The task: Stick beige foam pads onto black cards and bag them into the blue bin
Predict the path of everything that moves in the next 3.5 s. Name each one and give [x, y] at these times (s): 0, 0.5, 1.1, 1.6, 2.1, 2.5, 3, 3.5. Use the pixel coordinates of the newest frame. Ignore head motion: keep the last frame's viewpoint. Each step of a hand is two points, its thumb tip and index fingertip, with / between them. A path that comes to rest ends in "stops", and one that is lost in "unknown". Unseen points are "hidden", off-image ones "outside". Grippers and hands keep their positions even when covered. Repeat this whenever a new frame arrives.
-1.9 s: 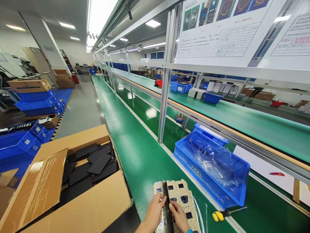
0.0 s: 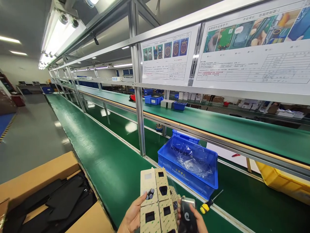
sheet of beige foam pads: [156, 202] [166, 202] [163, 203] [162, 202] [170, 202] hidden hidden hidden
stack of black cards: [187, 216] [181, 202] [186, 200] [180, 211] [181, 208] [182, 206] [195, 202] [177, 210]
clear plastic film: hidden hidden [176, 196] [168, 186] [173, 203] [178, 218] [159, 190] hidden
left hand: [149, 192]/[161, 194] [166, 202]/[171, 201] [162, 201]/[171, 204] [160, 194]/[171, 199] [173, 228]/[175, 204] [178, 227]/[181, 213] [157, 195]/[158, 191] unknown
right hand: [189, 205]/[181, 206] [176, 188]/[172, 185] [186, 189]/[181, 184] [174, 208]/[169, 200] unknown

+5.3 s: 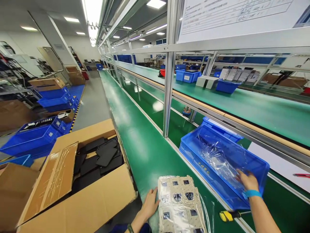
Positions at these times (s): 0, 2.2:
clear plastic cover sheet: [177, 202] [222, 166]
left hand: [158, 199]/[158, 187] [158, 226]/[160, 212]
right hand: [238, 165]/[241, 167] [224, 168]/[225, 169]

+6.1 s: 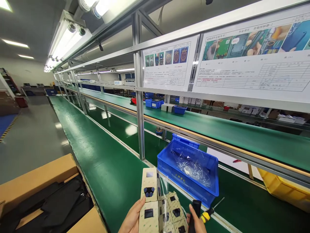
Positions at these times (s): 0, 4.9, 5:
clear plastic film: [163, 194] [129, 206] [130, 207]
stack of beige-padded black cards: [195, 215] outside outside
left hand: [149, 197]/[154, 199] [127, 205]/[130, 197] [127, 206]/[130, 198]

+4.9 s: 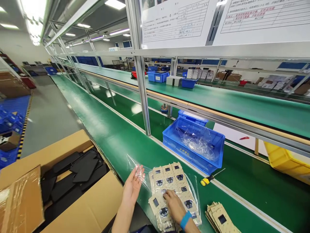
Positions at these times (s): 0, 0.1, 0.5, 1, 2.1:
clear plastic film: [139, 172] [139, 173] [135, 176] [164, 179] [202, 150]
single beige foam pad: hidden hidden [163, 198] [219, 214] hidden
left hand: [137, 171]/[139, 165] [136, 172]/[139, 167] [133, 173]/[137, 168] [168, 174]/[173, 174] [154, 172]/[154, 169]

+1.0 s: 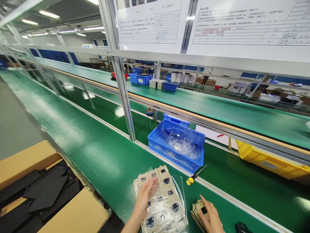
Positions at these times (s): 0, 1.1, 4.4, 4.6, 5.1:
clear plastic film: [148, 188] [186, 150] hidden hidden hidden
sheet of beige foam pads: [162, 202] [162, 202] [152, 185] [153, 187] [147, 182]
left hand: [153, 181]/[158, 180] [139, 181]/[139, 177] [154, 175]/[164, 178] [148, 176]/[161, 176] [143, 172]/[156, 171]
right hand: [197, 210]/[198, 196] [185, 150]/[188, 150] [166, 164]/[153, 167] [167, 164]/[157, 165] [163, 198]/[162, 188]

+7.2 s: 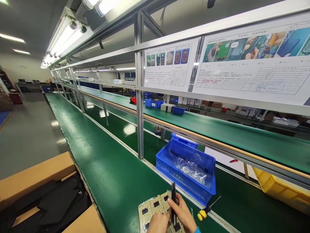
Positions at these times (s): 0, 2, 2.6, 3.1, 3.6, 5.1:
left hand: [166, 220]/[167, 204] [177, 166]/[177, 161] [145, 218]/[143, 206] [146, 211]/[148, 208] [146, 210]/[149, 209] [152, 222]/[151, 226]
right hand: [169, 197]/[170, 194] outside outside outside unknown

